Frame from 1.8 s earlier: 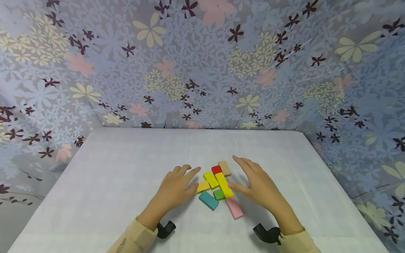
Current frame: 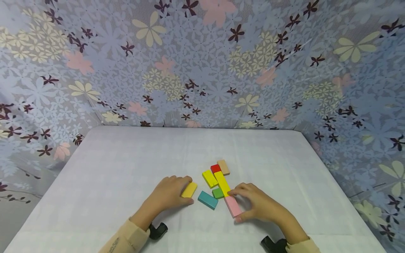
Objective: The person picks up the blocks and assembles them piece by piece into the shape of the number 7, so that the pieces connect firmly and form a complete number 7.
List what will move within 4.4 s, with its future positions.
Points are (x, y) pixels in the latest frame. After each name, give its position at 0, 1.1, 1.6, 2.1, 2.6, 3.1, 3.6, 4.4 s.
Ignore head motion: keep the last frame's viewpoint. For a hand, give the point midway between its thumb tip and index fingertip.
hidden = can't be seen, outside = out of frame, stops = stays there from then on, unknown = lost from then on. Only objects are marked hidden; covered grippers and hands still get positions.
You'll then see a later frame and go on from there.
pink rectangular block: (233, 206) (233, 207) (234, 208) (241, 205) (249, 212) stops
right hand: (235, 206) (235, 209) (235, 209) (242, 206) (249, 212) stops

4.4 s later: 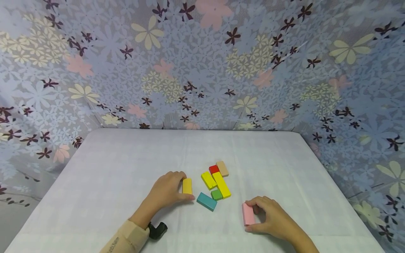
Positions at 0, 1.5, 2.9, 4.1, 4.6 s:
golden yellow short block: (187, 186) (229, 178) (247, 191) (249, 195) (249, 195)
left hand: (196, 189) (238, 178) (254, 192) stops

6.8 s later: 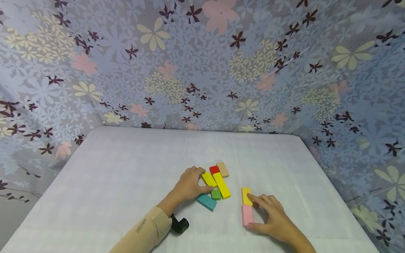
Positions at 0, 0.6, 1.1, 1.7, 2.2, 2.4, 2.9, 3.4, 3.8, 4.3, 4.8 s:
bright yellow short block: (209, 180) (207, 178) (207, 178) (216, 171) (238, 167) (239, 168) (241, 173) (248, 178) stops
left hand: (214, 180) (213, 177) (212, 179) (221, 172) (241, 169) (243, 169) (247, 173) (253, 177) stops

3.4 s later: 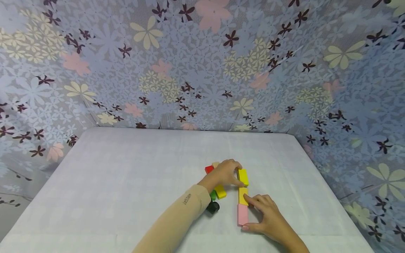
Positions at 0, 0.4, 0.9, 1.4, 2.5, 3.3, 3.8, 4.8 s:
left hand: (248, 176) (248, 178) (247, 179) (248, 178) (228, 164) (210, 175) (212, 183) (222, 185)
right hand: (246, 209) (247, 209) (247, 210) (246, 209) (247, 199) stops

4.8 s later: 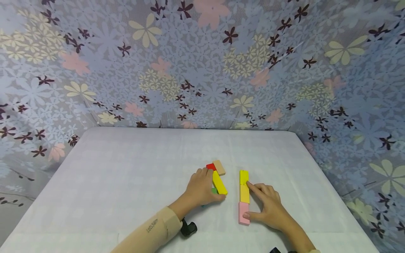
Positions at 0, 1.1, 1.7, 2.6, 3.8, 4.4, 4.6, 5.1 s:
long yellow block: (219, 183) (219, 183) (225, 174) (241, 160) (247, 163) (251, 164) (252, 164) (248, 160)
left hand: (223, 183) (224, 183) (230, 174) (245, 159) (249, 160) (254, 162) (254, 163) (252, 159)

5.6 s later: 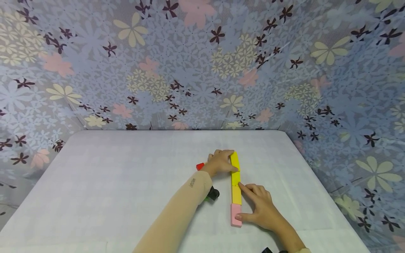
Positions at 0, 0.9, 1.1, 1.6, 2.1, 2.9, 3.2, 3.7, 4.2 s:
left hand: (241, 159) (239, 160) (239, 161) (239, 161) (240, 161) (241, 162) (241, 161) (224, 149) (210, 158)
right hand: (240, 198) (241, 198) (241, 198) (240, 198) (240, 198) (240, 198) (240, 199) (239, 191) (236, 185)

